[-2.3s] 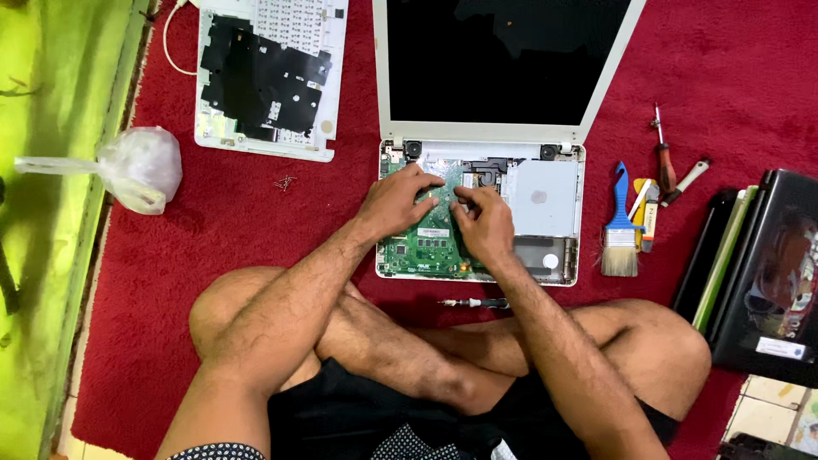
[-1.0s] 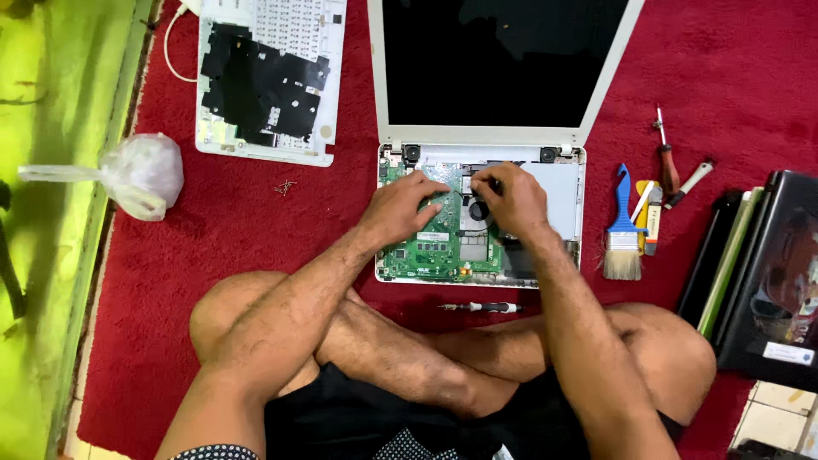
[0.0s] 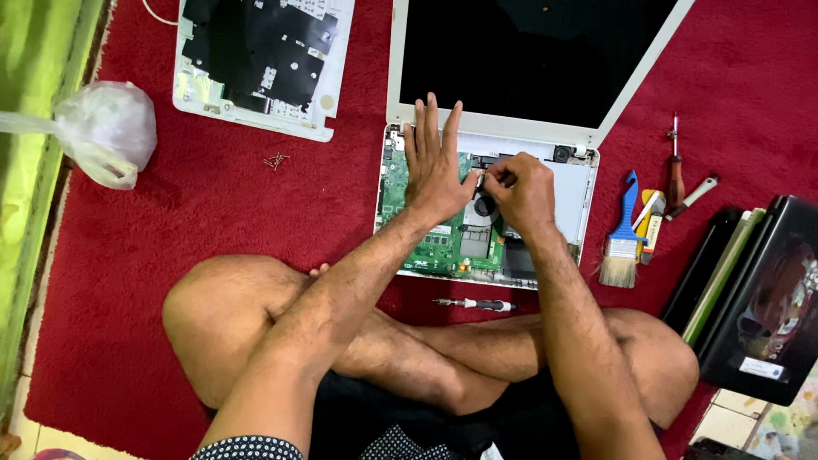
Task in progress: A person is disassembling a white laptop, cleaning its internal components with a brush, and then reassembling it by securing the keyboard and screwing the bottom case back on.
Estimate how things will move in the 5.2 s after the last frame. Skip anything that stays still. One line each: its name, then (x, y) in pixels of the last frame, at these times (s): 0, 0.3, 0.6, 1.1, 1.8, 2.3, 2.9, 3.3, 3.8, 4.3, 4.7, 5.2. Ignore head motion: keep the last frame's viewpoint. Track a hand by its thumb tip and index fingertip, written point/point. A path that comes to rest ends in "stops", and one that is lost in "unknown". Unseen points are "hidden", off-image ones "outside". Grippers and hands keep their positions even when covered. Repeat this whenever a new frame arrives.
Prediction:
blue-handled paintbrush: (624, 235) (624, 235) (624, 235) (624, 235) (624, 235) (624, 235) (624, 235) (624, 235) (632, 219) (420, 182) (409, 238) (471, 160)
left hand: (477, 172)/(458, 103) (481, 172)/(457, 100) (482, 173)/(460, 97) (479, 173)/(463, 98) (483, 169)/(470, 101) (467, 221)/(478, 179) (419, 214)/(422, 190) (401, 207)/(391, 177) (388, 192)/(378, 158) stops
right hand: (490, 178)/(491, 175) (491, 178)/(490, 173) (491, 177)/(491, 171) (489, 177)/(492, 170) (517, 199)/(514, 184) (503, 221)/(499, 201) (510, 259)/(516, 228) (563, 230)/(580, 206) (610, 229)/(619, 227) (416, 175)/(406, 166) (405, 238)/(399, 235) (467, 158)/(460, 153)

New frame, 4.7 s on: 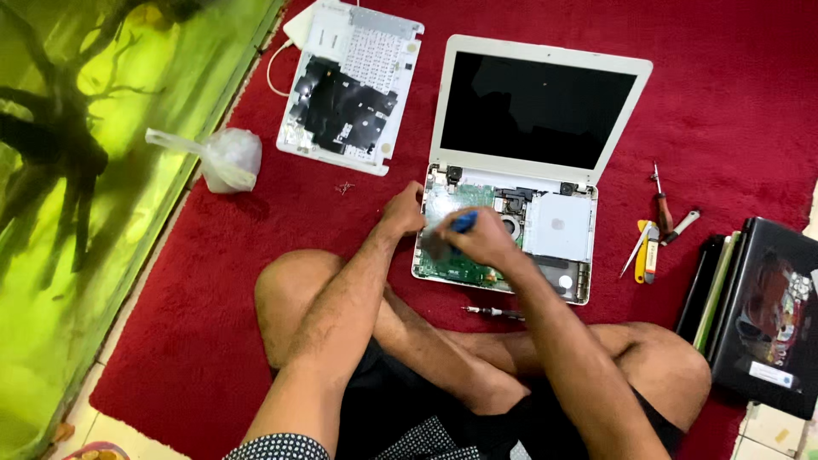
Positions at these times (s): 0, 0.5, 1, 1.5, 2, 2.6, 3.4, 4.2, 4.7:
black plastic insulating sheet: (341, 107) (341, 107) (341, 107) (341, 107) (341, 107) (341, 107) (351, 100) (499, 185) (492, 215)
blue-handled paintbrush: (451, 230) (502, 177) (553, 178) (594, 189) (658, 248) (653, 241) stops
left hand: (425, 221)/(424, 194) (428, 222)/(423, 192) (429, 222)/(422, 191) (425, 219)/(422, 189) (427, 218)/(431, 191) (340, 135)/(311, 128) (380, 136)/(354, 112) (491, 218)/(486, 181) (467, 235)/(449, 212)
right hand: (445, 240)/(440, 237) (494, 183)/(489, 178) (554, 188)/(541, 177) (574, 188)/(570, 179) (648, 237)/(664, 230) (609, 235)/(633, 216) (606, 232)/(625, 217) (494, 241)/(505, 206) (493, 260)/(506, 250)

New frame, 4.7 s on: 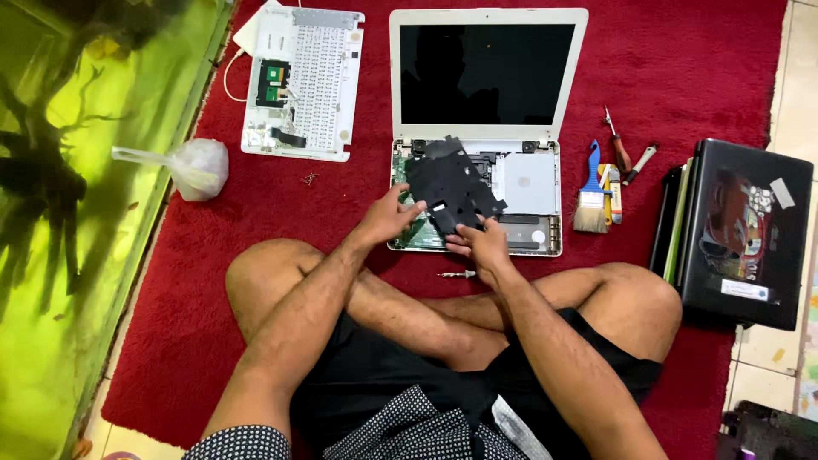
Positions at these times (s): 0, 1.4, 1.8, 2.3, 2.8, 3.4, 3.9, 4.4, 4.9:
black plastic insulating sheet: (452, 185) (428, 198) (428, 197) (433, 195) (432, 195) (434, 195) (434, 193) (436, 192) (441, 192)
left hand: (426, 205)/(409, 188) (397, 199)/(394, 195) (398, 199)/(393, 195) (431, 223)/(436, 189) (433, 220)/(431, 187) (437, 220)/(433, 182) (437, 222)/(430, 181) (433, 219)/(426, 179) (432, 213)/(432, 180)
right hand: (459, 227)/(473, 217) (454, 231)/(463, 205) (452, 231)/(460, 203) (451, 228)/(460, 198) (446, 230)/(452, 203) (442, 229)/(451, 199) (440, 234)/(446, 202) (440, 234)/(445, 203) (456, 219)/(457, 193)

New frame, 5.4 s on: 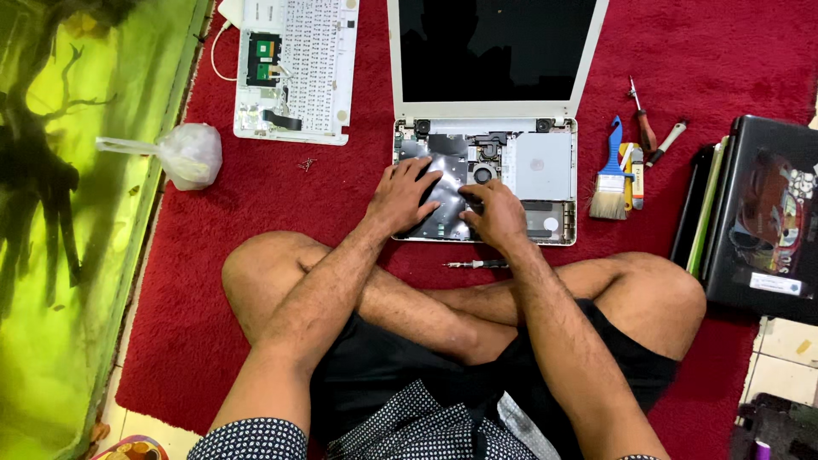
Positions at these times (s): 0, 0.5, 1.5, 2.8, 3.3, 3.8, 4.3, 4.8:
white keyboard top case: (297, 68) (297, 68) (297, 68) outside (519, 85) (505, 103) (508, 89) (515, 105)
left hand: (437, 206)/(439, 176) (437, 205)/(439, 176) (342, 126)/(343, 136) (309, 105)/(302, 96) (403, 166)/(405, 149) (404, 148)/(386, 104) (376, 120)/(382, 90) (360, 118)/(383, 84)
right hand: (466, 218)/(463, 192) (461, 222)/(460, 193) (499, 207)/(505, 179) (522, 181)/(532, 159) (642, 121)/(654, 98) (597, 143)/(607, 133) (617, 130)/(614, 116) (669, 132)/(615, 132)

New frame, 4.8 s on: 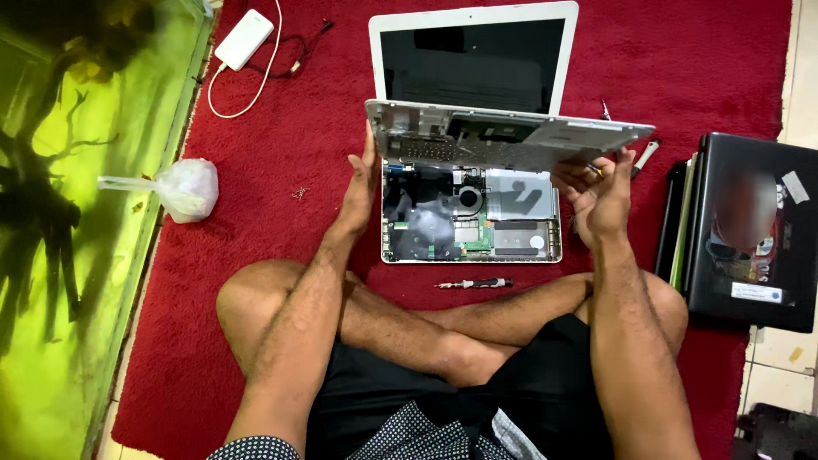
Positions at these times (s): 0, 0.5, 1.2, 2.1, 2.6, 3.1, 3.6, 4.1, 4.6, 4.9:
white laptop: (470, 181) (470, 181) (470, 181) (470, 181) (470, 181) (470, 181) (470, 181) (470, 141) (497, 123) (481, 136)
white keyboard top case: (492, 137) (472, 168) (467, 205) (468, 204) (468, 204) (468, 203) (469, 202) (469, 204) (478, 192) (468, 201)
left hand: (346, 155)/(368, 122) (328, 145)/(361, 139) (377, 201)/(378, 189) (380, 203)/(379, 193) (380, 201)/(379, 192) (385, 206)/(381, 196) (385, 206)/(383, 198) (386, 204)/(384, 191) (373, 169)/(382, 154) (368, 159)/(378, 152)
right hand: (638, 157)/(589, 158) (575, 180)/(576, 154) (542, 195)/(554, 174) (539, 200)/(558, 175) (535, 203)/(551, 173) (546, 204)/(557, 180) (551, 193)/(557, 180) (562, 171)/(556, 178) (600, 141)/(591, 150) (557, 147)/(564, 144)

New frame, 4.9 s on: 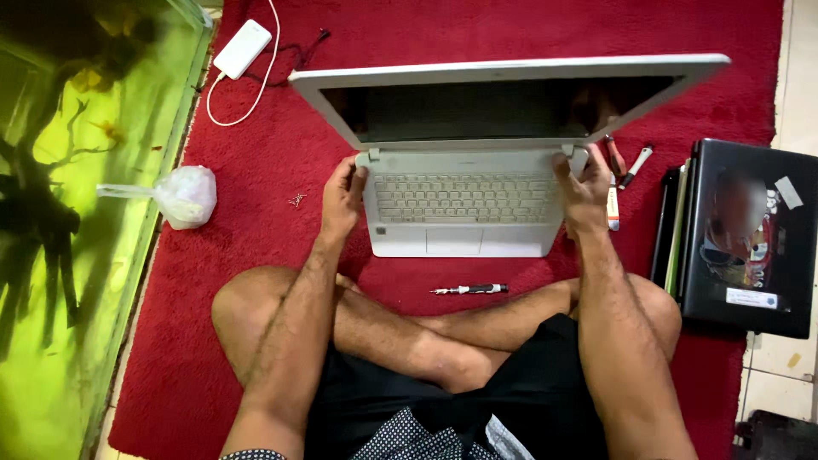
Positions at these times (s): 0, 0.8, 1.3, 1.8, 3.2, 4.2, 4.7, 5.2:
white laptop: (472, 144) (461, 153) (454, 142) (450, 167) (446, 176) (461, 171) (526, 144) (483, 159)
white keyboard top case: (464, 207) (451, 213) (455, 211) (459, 212) (456, 206) (459, 200) (447, 212) (420, 205)
left hand: (363, 166)/(374, 158) (395, 171)/(375, 166) (361, 160)/(368, 174) (377, 174)/(387, 176) (379, 244)/(376, 232) (362, 237)/(362, 221) (374, 242)/(390, 217) (392, 248)/(383, 216)
right hand: (551, 153)/(559, 151) (501, 165)/(572, 142) (550, 175)/(545, 164) (539, 194)/(539, 182) (497, 238)/(500, 231) (557, 212)/(548, 203) (433, 241)/(428, 225) (483, 184)/(486, 142)

